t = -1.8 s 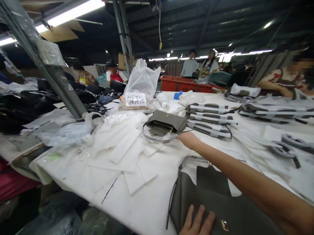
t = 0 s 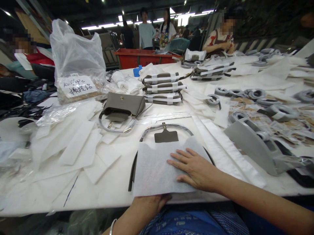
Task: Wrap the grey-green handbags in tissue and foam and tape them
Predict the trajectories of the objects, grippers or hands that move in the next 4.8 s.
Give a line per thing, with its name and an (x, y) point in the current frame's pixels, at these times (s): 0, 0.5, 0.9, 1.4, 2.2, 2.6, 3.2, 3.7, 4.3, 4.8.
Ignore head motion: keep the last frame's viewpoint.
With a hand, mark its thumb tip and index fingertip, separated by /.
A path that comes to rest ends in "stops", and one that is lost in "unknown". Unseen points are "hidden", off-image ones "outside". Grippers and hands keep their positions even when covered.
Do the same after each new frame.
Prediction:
grey-green handbag: (169, 166) (169, 165) (171, 165) (170, 166) (172, 163) (171, 153) (169, 146) (172, 156) (173, 162) (171, 160)
wide tissue sheet: (167, 168) (168, 167) (170, 167) (171, 168) (173, 165) (171, 154) (169, 148) (172, 157) (179, 165) (179, 164)
left hand: (168, 196)/(170, 179) (185, 219)/(182, 209) (168, 177)/(166, 161) (170, 178)/(168, 164) (169, 184)/(168, 164) (166, 166)/(164, 153) (165, 148)/(161, 144) (164, 148)/(158, 149) (173, 176)/(173, 155) (174, 178)/(174, 157)
right hand: (177, 181)/(168, 163) (177, 180)/(169, 161) (179, 179)/(171, 163) (181, 177)/(172, 169) (182, 176)/(172, 161) (182, 163)/(175, 151) (176, 142)/(178, 144) (178, 147)/(182, 148) (176, 146)/(182, 148) (165, 128)/(164, 123)

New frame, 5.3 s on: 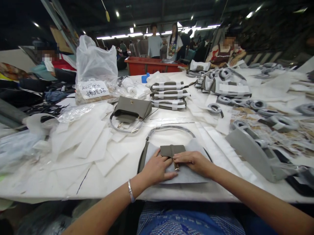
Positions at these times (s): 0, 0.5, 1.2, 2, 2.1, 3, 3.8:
white foam strip: hidden hidden hidden hidden hidden (172, 156) (173, 164)
left hand: (177, 176)/(176, 161) (172, 177)/(177, 171) (172, 180)/(177, 175) (171, 180)/(177, 176) (171, 181)/(177, 175) (170, 179)/(178, 175) (169, 182)/(177, 178)
right hand: (182, 161)/(173, 163) (179, 164)/(172, 164) (176, 162)/(176, 168) (155, 155)/(156, 156) (141, 152)/(139, 149) (188, 152)/(178, 147) (187, 173)/(175, 166)

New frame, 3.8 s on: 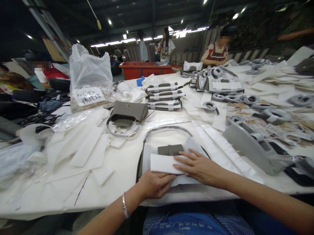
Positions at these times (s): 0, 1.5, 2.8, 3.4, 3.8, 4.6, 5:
wide tissue sheet: (174, 175) (170, 163) (171, 166) (183, 173) (181, 172) (174, 169) (170, 168)
white foam strip: (172, 164) (172, 164) (176, 161) (183, 163) (182, 161) (176, 164) (175, 163)
white foam pad: hidden hidden (192, 181) (197, 183) (200, 185) hidden hidden
left hand: (168, 184)/(176, 179) (170, 176)/(182, 166) (175, 183)/(179, 163) (174, 179)/(180, 165) (177, 186)/(180, 163) (166, 178)/(181, 165) (183, 180)/(186, 164)

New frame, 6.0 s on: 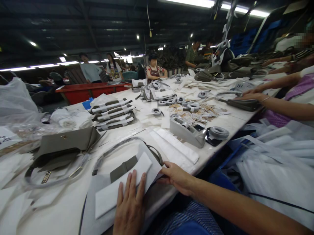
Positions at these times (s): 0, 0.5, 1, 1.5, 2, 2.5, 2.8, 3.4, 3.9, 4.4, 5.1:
grey-green handbag: (125, 184) (123, 177) (116, 173) (117, 173) (116, 171) (115, 166) (112, 164) (115, 165) (119, 178) (117, 188) (119, 187)
wide tissue sheet: (122, 191) (110, 188) (99, 190) (97, 188) (96, 188) (88, 191) (84, 187) (91, 182) (116, 186) (119, 196) (120, 194)
white foam strip: (124, 186) (112, 185) (105, 183) (103, 183) (100, 184) (89, 189) (86, 188) (91, 185) (114, 179) (120, 190) (121, 187)
white foam pad: hidden (146, 172) (136, 168) (133, 169) (131, 168) (122, 168) (117, 169) (123, 171) (147, 171) hidden hidden
long tissue strip: hidden (163, 148) (157, 155) (159, 167) (159, 180) (146, 191) (145, 183) (145, 183) (141, 198) (153, 200) (130, 159)
left hand: (139, 194)/(144, 176) (126, 191)/(127, 173) (118, 188)/(114, 171) (118, 187)/(113, 170) (116, 188)/(111, 170) (110, 186)/(96, 172) (107, 186)/(89, 173) (108, 188)/(99, 172) (123, 187)/(130, 171) (134, 196)/(138, 181) (133, 195)/(139, 181)
right hand: (154, 169)/(154, 166) (166, 160)/(162, 154) (161, 164)/(158, 166) (165, 165)/(164, 168) (153, 163)/(153, 163) (141, 172)/(143, 174) (144, 154)/(141, 155) (137, 150)/(131, 143) (156, 160)/(150, 164) (129, 149)/(131, 146) (132, 153)/(129, 153)

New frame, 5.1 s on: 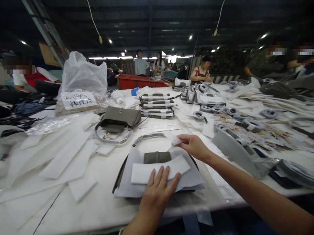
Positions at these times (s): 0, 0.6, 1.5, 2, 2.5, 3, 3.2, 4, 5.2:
long tissue strip: (182, 150) (192, 202) (189, 193) (187, 197) (193, 201) (192, 202) (191, 200) (192, 215) (180, 171)
left hand: (169, 184)/(179, 175) (168, 185)/(177, 174) (171, 186)/(181, 178) (168, 185)/(179, 175) (182, 196)/(182, 174) (175, 188)/(183, 174) (177, 189)/(184, 175) (175, 187)/(183, 175) (177, 185)/(180, 181)
right hand: (177, 145)/(174, 144) (194, 196)/(182, 189) (170, 159)/(172, 162) (194, 192)/(186, 182) (196, 194)/(188, 190) (193, 191)/(185, 183) (189, 187)/(183, 184) (201, 219)/(190, 207) (181, 163)/(177, 165)

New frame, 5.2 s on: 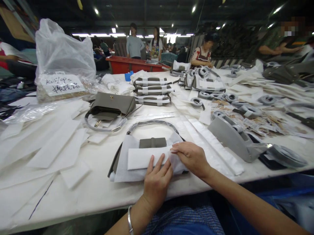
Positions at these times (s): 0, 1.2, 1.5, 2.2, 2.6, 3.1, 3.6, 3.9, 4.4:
piece of clear tape: hidden hidden (246, 131) (272, 153) (242, 156) (172, 153) (171, 154) (170, 151) (170, 146)
left hand: (171, 171)/(174, 167) (165, 169)/(175, 160) (165, 169)/(175, 160) (167, 170)/(178, 160) (167, 170)/(176, 160) (170, 170)/(175, 163) (171, 170)/(175, 163) (172, 169)/(175, 165) (170, 169)/(175, 165)
right hand: (176, 150)/(172, 152) (246, 127)/(249, 136) (242, 129)/(247, 135) (272, 151)/(270, 155) (245, 159)/(239, 153) (174, 155)/(173, 157) (175, 155)/(173, 155) (172, 153)/(168, 150) (169, 150)/(164, 139)

